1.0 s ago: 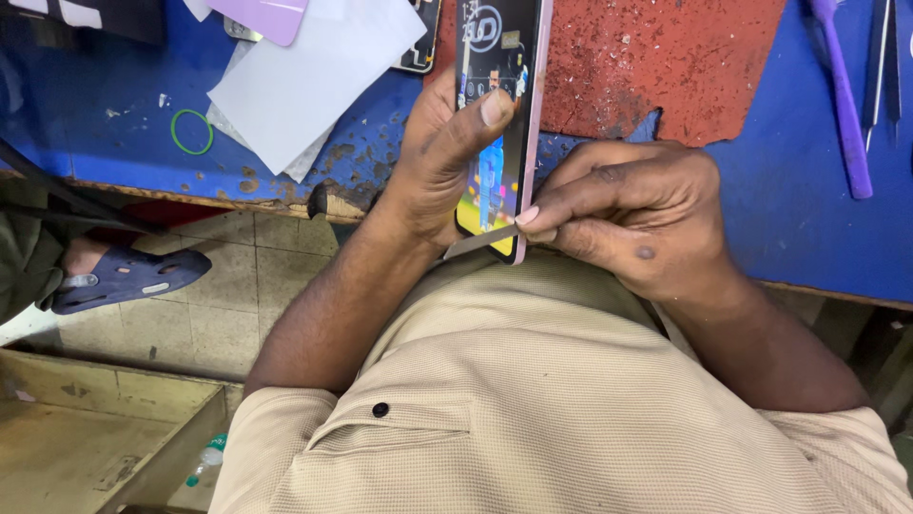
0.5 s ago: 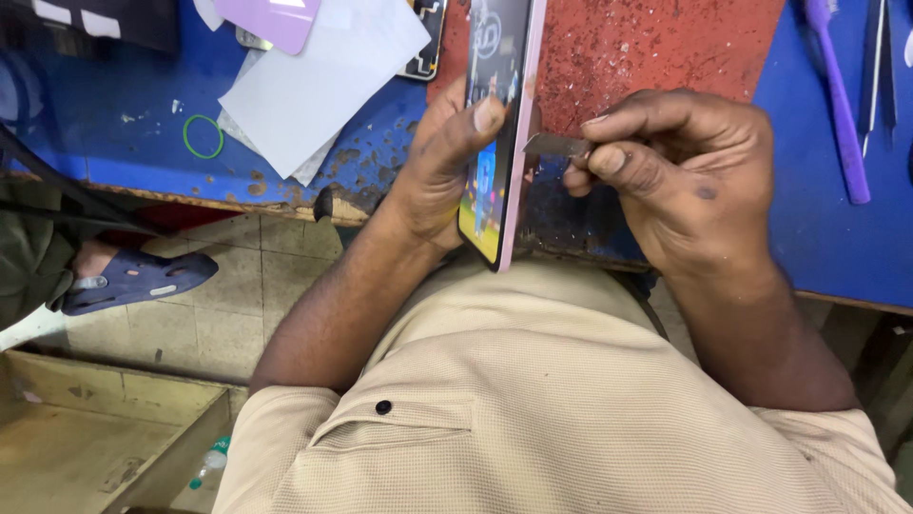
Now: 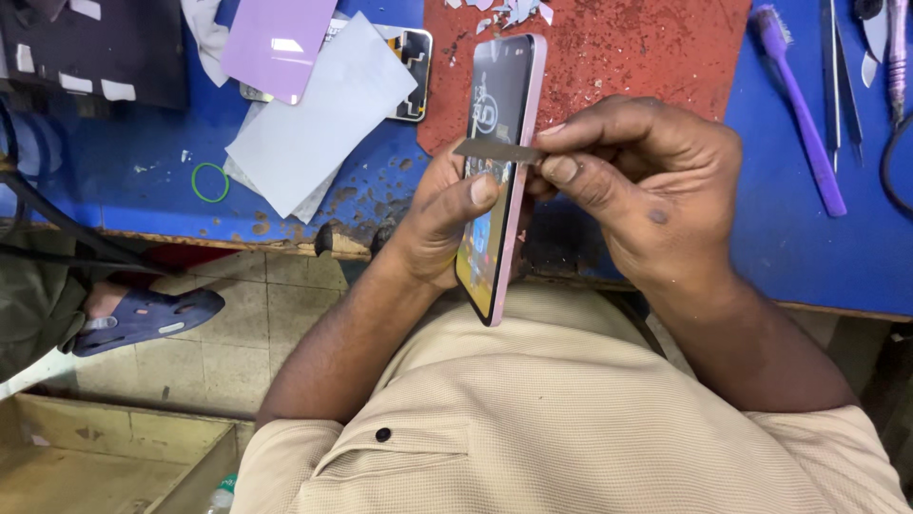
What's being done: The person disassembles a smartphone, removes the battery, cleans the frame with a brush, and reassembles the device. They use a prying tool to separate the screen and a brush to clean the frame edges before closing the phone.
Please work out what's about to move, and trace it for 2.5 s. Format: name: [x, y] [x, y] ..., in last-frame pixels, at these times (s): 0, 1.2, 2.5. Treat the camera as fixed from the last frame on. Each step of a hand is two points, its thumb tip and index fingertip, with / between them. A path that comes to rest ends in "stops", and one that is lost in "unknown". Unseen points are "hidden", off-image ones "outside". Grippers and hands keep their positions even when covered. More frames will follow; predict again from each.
right hand: [558, 163]/[560, 152] [552, 172]/[554, 157] [554, 185]/[555, 168]

